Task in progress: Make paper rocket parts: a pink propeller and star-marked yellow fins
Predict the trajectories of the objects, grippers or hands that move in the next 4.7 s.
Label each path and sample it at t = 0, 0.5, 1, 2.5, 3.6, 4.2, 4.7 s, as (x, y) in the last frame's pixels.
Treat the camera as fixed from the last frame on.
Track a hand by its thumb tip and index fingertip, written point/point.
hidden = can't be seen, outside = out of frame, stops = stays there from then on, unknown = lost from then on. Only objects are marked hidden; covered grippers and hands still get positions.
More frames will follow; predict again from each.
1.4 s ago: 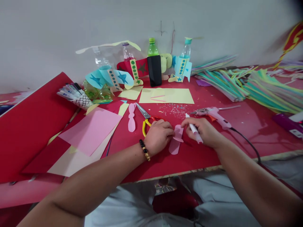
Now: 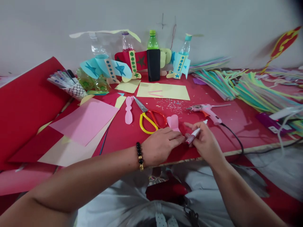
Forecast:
white marker with pink cap: (195, 134) (208, 134) (207, 138) (204, 140) (207, 139) (205, 138) (208, 137)
left hand: (176, 145)/(186, 139) (180, 158)/(183, 141) (177, 161)/(182, 143) (181, 171)/(185, 145) stops
right hand: (185, 134)/(193, 131) (198, 130)/(192, 131) (189, 136)/(189, 138) (188, 140)/(188, 143) (190, 138)/(190, 140) (188, 136)/(188, 140) (191, 135)/(191, 139)

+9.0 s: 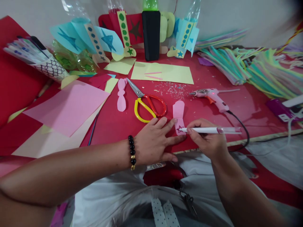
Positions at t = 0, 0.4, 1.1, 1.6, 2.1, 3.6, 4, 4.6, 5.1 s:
white marker with pink cap: (210, 131) (211, 130) (213, 129) (216, 129) (216, 128) (213, 128) stops

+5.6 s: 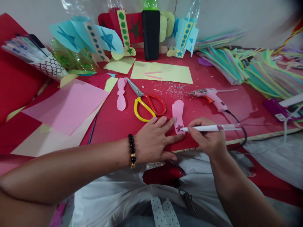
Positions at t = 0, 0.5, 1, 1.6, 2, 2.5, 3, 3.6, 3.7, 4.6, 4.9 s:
white marker with pink cap: (211, 128) (212, 126) (212, 127) (212, 126) (209, 128) (212, 127) (215, 123) (198, 114) (199, 114) (204, 124) (204, 121)
left hand: (179, 160)/(185, 134) (179, 161)/(185, 134) (179, 161)/(185, 134) (179, 160)/(185, 134) (179, 160)/(185, 134) (179, 161)/(185, 134) (178, 159)/(186, 134) (177, 161)/(184, 137) (177, 161)/(184, 137) (178, 150)/(181, 147) (177, 153)/(176, 151)
right hand: (190, 127)/(190, 130) (191, 124)/(191, 128) (190, 126)/(191, 130) (191, 126)/(191, 129) (189, 126)/(188, 130) (191, 126)/(191, 130) (202, 115)/(198, 111) (184, 114)/(187, 105) (186, 114)/(189, 105) (189, 119)/(193, 112) (193, 117)/(193, 110)

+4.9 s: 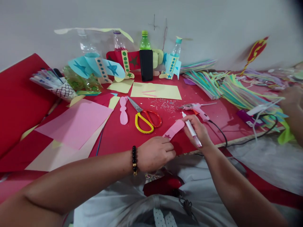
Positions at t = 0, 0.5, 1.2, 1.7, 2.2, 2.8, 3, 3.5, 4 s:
white marker with pink cap: (192, 130) (184, 129) (191, 141) (192, 145) (189, 149) (187, 148) (186, 147) (200, 133) (196, 136)
left hand: (173, 158)/(173, 156) (172, 159)/(172, 157) (173, 156)/(177, 141) (173, 157)/(177, 140) (173, 157)/(176, 141) (172, 159)/(174, 142) (172, 160)/(175, 142) (174, 162)/(178, 142) (173, 163)/(177, 143)
right hand: (183, 127)/(182, 122) (178, 130)/(178, 122) (179, 135)/(184, 131) (182, 140)/(185, 137) (180, 142)/(184, 139) (181, 143)/(180, 140) (179, 142)/(179, 140) (186, 132)/(182, 131) (182, 134)/(181, 136)

